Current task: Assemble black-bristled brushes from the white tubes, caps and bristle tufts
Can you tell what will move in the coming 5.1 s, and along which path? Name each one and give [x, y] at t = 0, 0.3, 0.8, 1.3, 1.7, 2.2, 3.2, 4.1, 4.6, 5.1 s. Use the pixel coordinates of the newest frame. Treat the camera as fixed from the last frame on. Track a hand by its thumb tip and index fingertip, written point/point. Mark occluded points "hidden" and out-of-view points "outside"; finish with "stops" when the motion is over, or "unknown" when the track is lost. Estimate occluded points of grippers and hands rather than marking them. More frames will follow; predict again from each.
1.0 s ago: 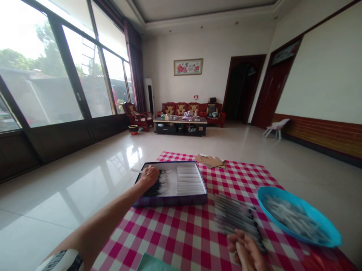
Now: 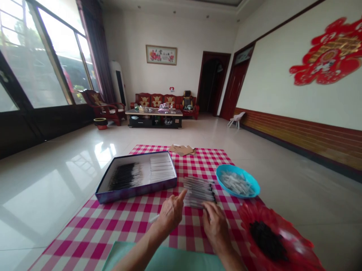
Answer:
translucent white tube: [152, 200] [168, 213] [183, 204] [191, 202] [192, 207] [194, 211] [197, 212] [194, 212] [194, 215] [161, 166]
clear plastic cap: hidden hidden hidden hidden hidden [203, 203] [208, 201] [215, 178] hidden hidden
right hand: [206, 209]/[201, 203] [203, 210]/[198, 203] [193, 211]/[187, 208] [205, 202]/[203, 204] [202, 203]/[200, 202] [206, 202]/[202, 198] [217, 196]/[214, 190] [217, 182]/[213, 178] [202, 205]/[198, 205] [198, 211]/[195, 207]

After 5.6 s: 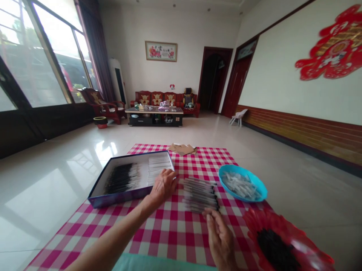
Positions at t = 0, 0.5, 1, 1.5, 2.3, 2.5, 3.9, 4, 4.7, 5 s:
translucent white tube: hidden [198, 216] [198, 212] [185, 213] [181, 213] [182, 214] [181, 215] [181, 215] [175, 211] [162, 201]
small black cap: hidden hidden [217, 211] [206, 216] [201, 212] hidden hidden hidden hidden [177, 214]
left hand: [176, 179]/[179, 176] [191, 217]/[192, 215] [184, 213]/[185, 218] [196, 216]/[197, 219] [196, 215]/[194, 217] [196, 214]/[194, 218] [196, 215]/[193, 220] [195, 214]/[193, 220] [187, 206]/[187, 207] [170, 192]/[172, 187]
right hand: [208, 217]/[205, 210] [210, 220]/[204, 208] [221, 210]/[216, 205] [209, 214]/[205, 219] [206, 214]/[203, 207] [204, 215]/[202, 213] [205, 215]/[202, 213] [205, 216]/[202, 213] [206, 216]/[202, 211] [199, 218]/[192, 211]

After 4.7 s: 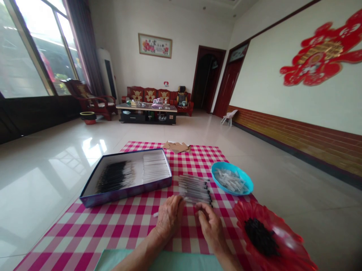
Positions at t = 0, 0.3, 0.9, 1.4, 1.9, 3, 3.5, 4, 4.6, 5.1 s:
translucent white tube: [171, 206] [159, 198] [160, 198] [171, 205] [175, 210] [172, 206] [108, 173] [109, 175] [184, 203] [193, 209]
left hand: [182, 201]/[183, 203] [166, 188]/[168, 184] [169, 190]/[170, 186] [185, 204]/[186, 205] [190, 211]/[190, 213] [188, 208]/[190, 207] [129, 171]/[129, 172] [134, 175]/[130, 177] [179, 186]/[183, 193] [194, 211]/[196, 213]
right hand: [200, 210]/[197, 205] [193, 212]/[187, 206] [177, 215]/[169, 217] [246, 215]/[240, 211] [197, 211]/[193, 209] [203, 213]/[205, 203] unknown

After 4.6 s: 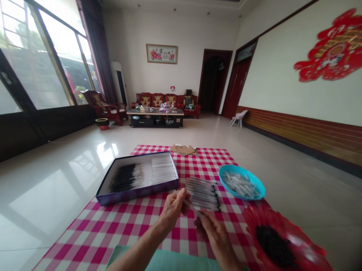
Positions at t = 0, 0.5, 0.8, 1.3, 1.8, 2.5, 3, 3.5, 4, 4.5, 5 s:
translucent white tube: [189, 205] [199, 211] [202, 212] [205, 215] [207, 218] [196, 217] [172, 181] [161, 161] hidden hidden hidden
clear plastic cap: hidden hidden hidden [215, 206] [218, 206] [239, 180] hidden hidden hidden hidden hidden
left hand: [184, 188]/[189, 195] [200, 214]/[202, 216] [202, 215]/[204, 220] [207, 214]/[207, 224] [207, 217]/[208, 226] [199, 216]/[197, 223] [176, 182]/[177, 182] [165, 162]/[166, 161] [191, 185]/[191, 185] [197, 214]/[194, 212] [190, 209]/[192, 213]
right hand: [203, 216]/[197, 213] [209, 211]/[206, 212] [212, 210]/[207, 209] [215, 208]/[209, 203] [228, 203]/[223, 202] [238, 181]/[236, 178] [200, 220]/[197, 214] [203, 219]/[198, 215] [215, 214]/[210, 207] [223, 211]/[219, 203] [220, 209]/[217, 204]

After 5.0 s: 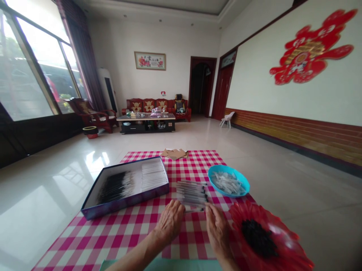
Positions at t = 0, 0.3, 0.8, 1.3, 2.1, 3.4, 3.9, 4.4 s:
translucent white tube: [191, 209] [185, 212] [179, 215] [176, 215] [176, 215] [174, 213] [177, 209] [167, 210]
small black cap: [204, 209] [200, 211] hidden hidden [195, 213] hidden hidden hidden
left hand: [180, 212]/[183, 216] [181, 213]/[184, 215] [189, 214]/[191, 219] [187, 213]/[188, 218] [187, 213]/[188, 218] [187, 212]/[190, 213] [185, 210]/[190, 206] [176, 205]/[180, 204]
right hand: [208, 209]/[206, 204] [201, 212]/[199, 208] [199, 212]/[198, 215] [198, 211]/[195, 214] [197, 215]/[195, 207] [240, 209]/[236, 204] [199, 209]/[197, 204] [224, 203]/[219, 202]

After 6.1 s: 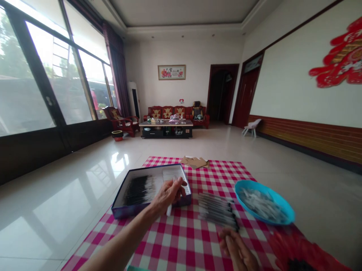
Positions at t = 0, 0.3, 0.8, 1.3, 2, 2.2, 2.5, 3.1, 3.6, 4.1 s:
translucent white tube: [171, 199] [199, 224] [212, 225] [217, 231] [218, 238] [218, 238] [219, 242] [217, 236] [219, 237] [225, 247]
left hand: [180, 178]/[184, 186] [185, 192]/[193, 197] [202, 214]/[201, 203] [217, 236]/[218, 240] [220, 240]/[222, 243] [219, 239]/[221, 244] [225, 240]/[221, 251] [221, 237]/[221, 245] [223, 237]/[224, 242] [224, 246]/[228, 258]
right hand: [227, 238]/[222, 232] [219, 247]/[212, 237] [230, 235]/[225, 233] [232, 233]/[227, 231] [232, 231]/[227, 227] [232, 232]/[228, 231] [233, 232]/[228, 232] [231, 231]/[227, 228] [236, 230]/[227, 221] [238, 240]/[231, 231]

